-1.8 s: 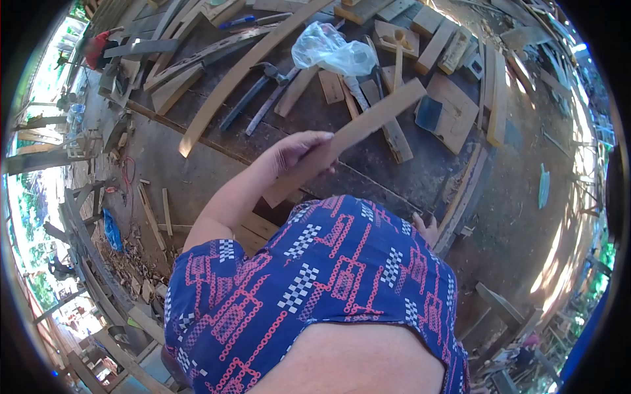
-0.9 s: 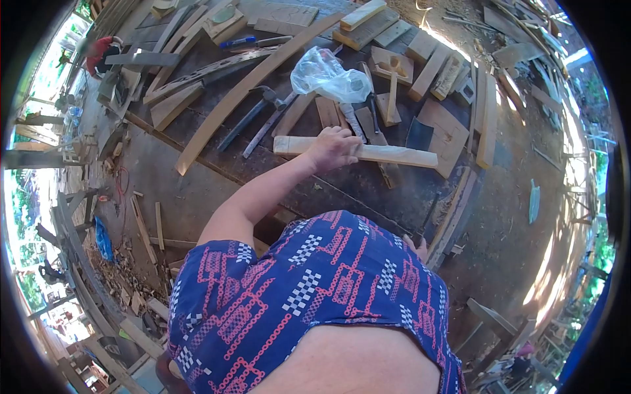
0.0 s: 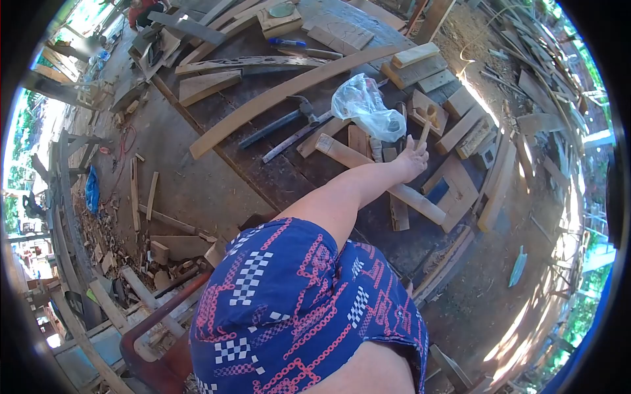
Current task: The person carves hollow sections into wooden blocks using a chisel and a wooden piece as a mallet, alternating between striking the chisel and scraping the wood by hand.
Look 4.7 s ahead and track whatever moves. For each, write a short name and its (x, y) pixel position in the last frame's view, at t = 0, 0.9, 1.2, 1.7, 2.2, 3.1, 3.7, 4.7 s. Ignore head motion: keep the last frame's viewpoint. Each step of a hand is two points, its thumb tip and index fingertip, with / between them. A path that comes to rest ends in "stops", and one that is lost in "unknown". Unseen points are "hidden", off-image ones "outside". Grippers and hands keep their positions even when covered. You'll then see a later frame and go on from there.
long slightly curved wooden slat: (383, 177) (383, 177) (383, 177) (382, 179) (387, 172) (369, 197) (366, 190) (356, 206)
chisel with dark wooden handle: hidden (411, 275) (412, 276) (413, 277) (413, 279) (411, 281) (412, 277) (433, 249)
small rectangular wooden block: (412, 150) (410, 162) (415, 161) (422, 153) stops
flat rough-edged wooden offcut: (397, 200) (397, 200) (397, 200) (397, 200) (413, 190) (409, 183) stops
curved dark blue sheet: (437, 191) (437, 191) (437, 191) (437, 191) (443, 179) (441, 185) stops
left hand: (413, 170)/(423, 164) (403, 154)/(403, 147) (417, 152)/(407, 154) (387, 213)/(421, 193) (403, 199)/(429, 181) (370, 209)/(388, 201) (362, 199)/(372, 184) (345, 214)/(352, 190)
right hand: (396, 278)/(399, 279) (398, 278)/(401, 279) (398, 279)/(401, 280) (400, 279)/(402, 280) (401, 279)/(402, 281) (400, 279)/(402, 280) (399, 277)/(402, 279) (441, 283)/(450, 268)

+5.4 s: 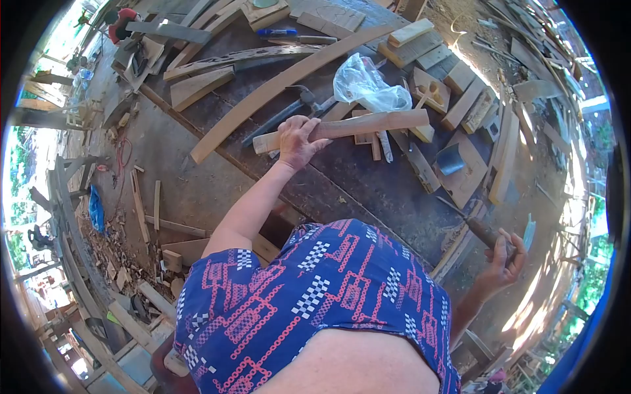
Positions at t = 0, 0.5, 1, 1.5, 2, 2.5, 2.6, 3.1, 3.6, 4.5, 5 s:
long slightly curved wooden slat: (341, 128) (352, 119) stops
chisel with dark wooden handle: (475, 227) (446, 193) (376, 170) (367, 176) (366, 176) (364, 179) (364, 178) (358, 183) (359, 186) (344, 188) (318, 177)
angled wooden block with square hollow: (492, 126) (492, 126) (492, 126) (490, 126) (494, 132) (479, 162) (468, 174) (409, 211) (399, 210) (386, 205) (378, 201)
left hand: (326, 144)/(320, 124) (394, 190)/(405, 145) (372, 148)/(375, 153) (360, 152)/(363, 159) (362, 151)/(363, 158) (361, 151)/(363, 159) (361, 151)/(364, 158) (356, 151)/(363, 160) (359, 153)/(365, 164) (347, 159)/(347, 165) (307, 149)/(313, 156)
right hand: (505, 241)/(513, 236) (459, 193)/(473, 180) (453, 136)/(459, 130) (481, 134)/(492, 132) (487, 137)/(493, 139) (489, 179)/(484, 177) (480, 193)/(474, 189) (401, 232)/(410, 226) (391, 230)/(409, 221) (379, 227)/(385, 223) (378, 225)/(389, 219)

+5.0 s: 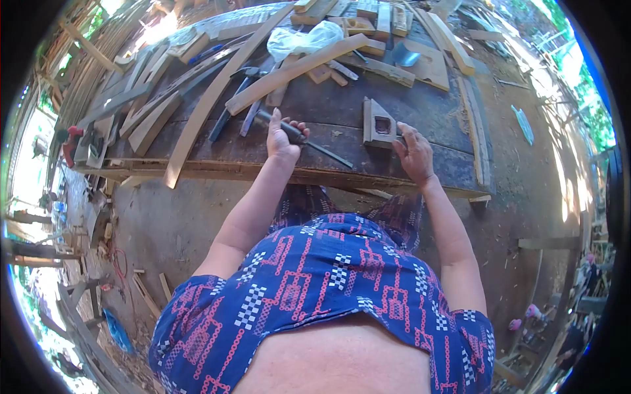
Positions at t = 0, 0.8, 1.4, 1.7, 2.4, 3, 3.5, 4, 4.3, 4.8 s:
long slightly curved wooden slat: (293, 71) (293, 71) (293, 71) (293, 71) (288, 79) (271, 107) (251, 104) (260, 91) stops
chisel with dark wooden handle: (301, 139) (308, 133) (307, 129) (301, 125) (304, 134) (305, 134) (306, 135) (304, 127) stops
left hand: (272, 111)/(283, 121) (285, 120)/(294, 114) (287, 116)/(294, 110) (288, 113)/(299, 107) (286, 113)/(295, 114) (285, 112)/(299, 112) (285, 114)/(300, 113) (280, 110)/(295, 106) stops
right hand: (395, 141)/(401, 124) (396, 145)/(407, 128) (396, 146)/(409, 126) (407, 125)/(409, 112) (324, 60)/(329, 46) (276, 79)/(284, 61) (279, 90)/(267, 72) (334, 63)/(332, 53) (375, 50)/(375, 34) (362, 44)/(372, 43)

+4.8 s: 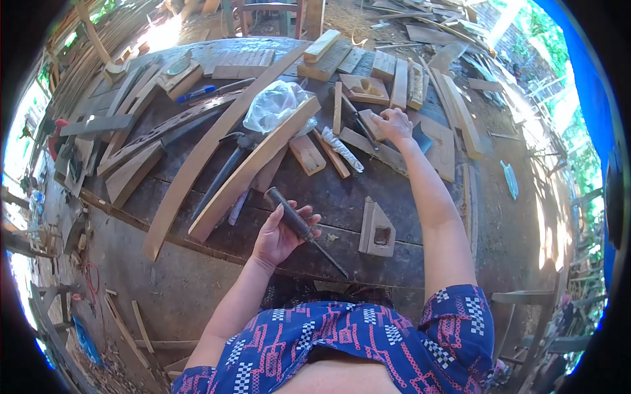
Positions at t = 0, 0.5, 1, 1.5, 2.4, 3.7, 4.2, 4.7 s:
chisel with dark wooden handle: (303, 229) (305, 229) (304, 224) (305, 228) (309, 236) (433, 237) (431, 245) (430, 255)
worn yellowish wooden mallet piece: (416, 85) (416, 85) (415, 80) (433, 84) (465, 266) (448, 263) (449, 263) (513, 275)
left hand: (278, 206)/(295, 203) (279, 206)/(296, 203) (280, 203)/(295, 199) (279, 206)/(296, 202) (281, 209)/(297, 208) (460, 239)/(448, 237) (457, 248)/(445, 243) (451, 267)/(445, 259)
right hand: (373, 119)/(383, 117) (394, 99)/(410, 89) (407, 91)/(418, 96) (453, 86)/(445, 95) (478, 275)/(451, 251) (445, 267)/(442, 258) (446, 267)/(443, 259) (490, 290)/(508, 268)

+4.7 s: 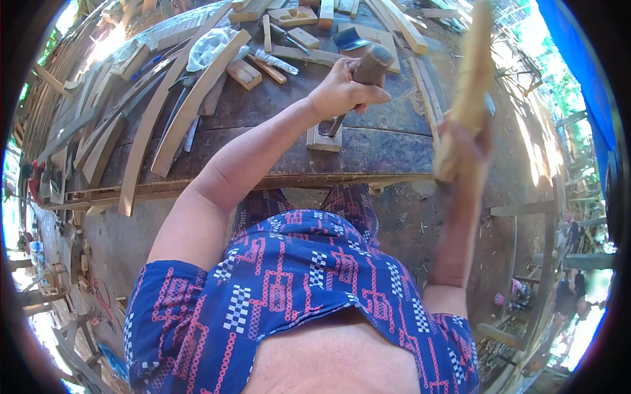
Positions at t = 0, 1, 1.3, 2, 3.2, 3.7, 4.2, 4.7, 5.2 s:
chisel with dark wooden handle: (357, 91) (371, 92) (375, 96) (315, 86) (303, 130) (263, 75) (302, 48) (305, 60) (307, 56)
worn yellowish wooden mallet piece: (468, 94) (423, 70) (491, 80) (424, 111) (327, 127) (355, 107) (384, 110) (385, 111) (392, 84)
left hand: (387, 98)/(377, 93) (398, 115)/(402, 99) (396, 116)/(397, 105) (354, 97)/(345, 89) (299, 147)/(298, 139) (287, 98)/(274, 90) (333, 30)/(319, 24) (340, 45)/(321, 36) (330, 48)/(313, 42)
right hand: (450, 119)/(465, 99) (443, 154)/(454, 104) (454, 146)/(477, 103) (410, 156)/(426, 125) (326, 143)/(316, 138) (349, 126)/(344, 123) (379, 126)/(379, 123) (378, 126)/(377, 125) (385, 106)/(389, 98)

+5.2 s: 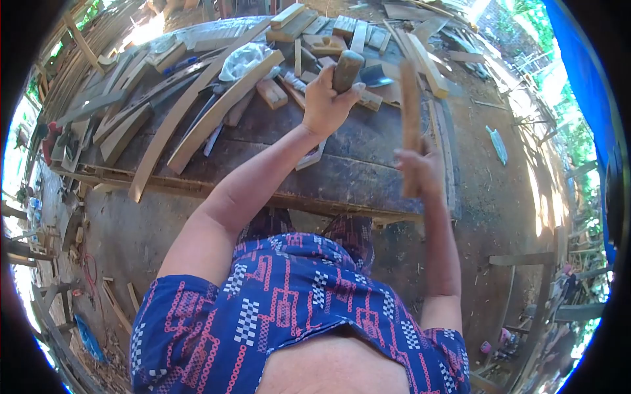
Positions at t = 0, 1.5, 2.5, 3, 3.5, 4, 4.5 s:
chisel with dark wooden handle: (338, 91) (353, 91) (264, 106) (319, 93) (329, 107) (323, 102) (325, 103)
worn yellowish wooden mallet piece: (411, 128) (414, 97) (352, 158) (356, 158) (359, 158) (357, 156) (506, 101)
left hand: (360, 87)/(346, 79) (368, 94)/(356, 86) (266, 84)/(260, 87) (342, 81)/(341, 79) (354, 102)/(357, 101) (343, 94)/(344, 93) (351, 113)/(343, 106)
right hand: (402, 148)/(407, 141) (432, 136)/(435, 93) (349, 185)/(364, 168) (352, 182)/(363, 166) (354, 180)/(364, 167) (354, 181)/(363, 168) (438, 120)/(460, 80)

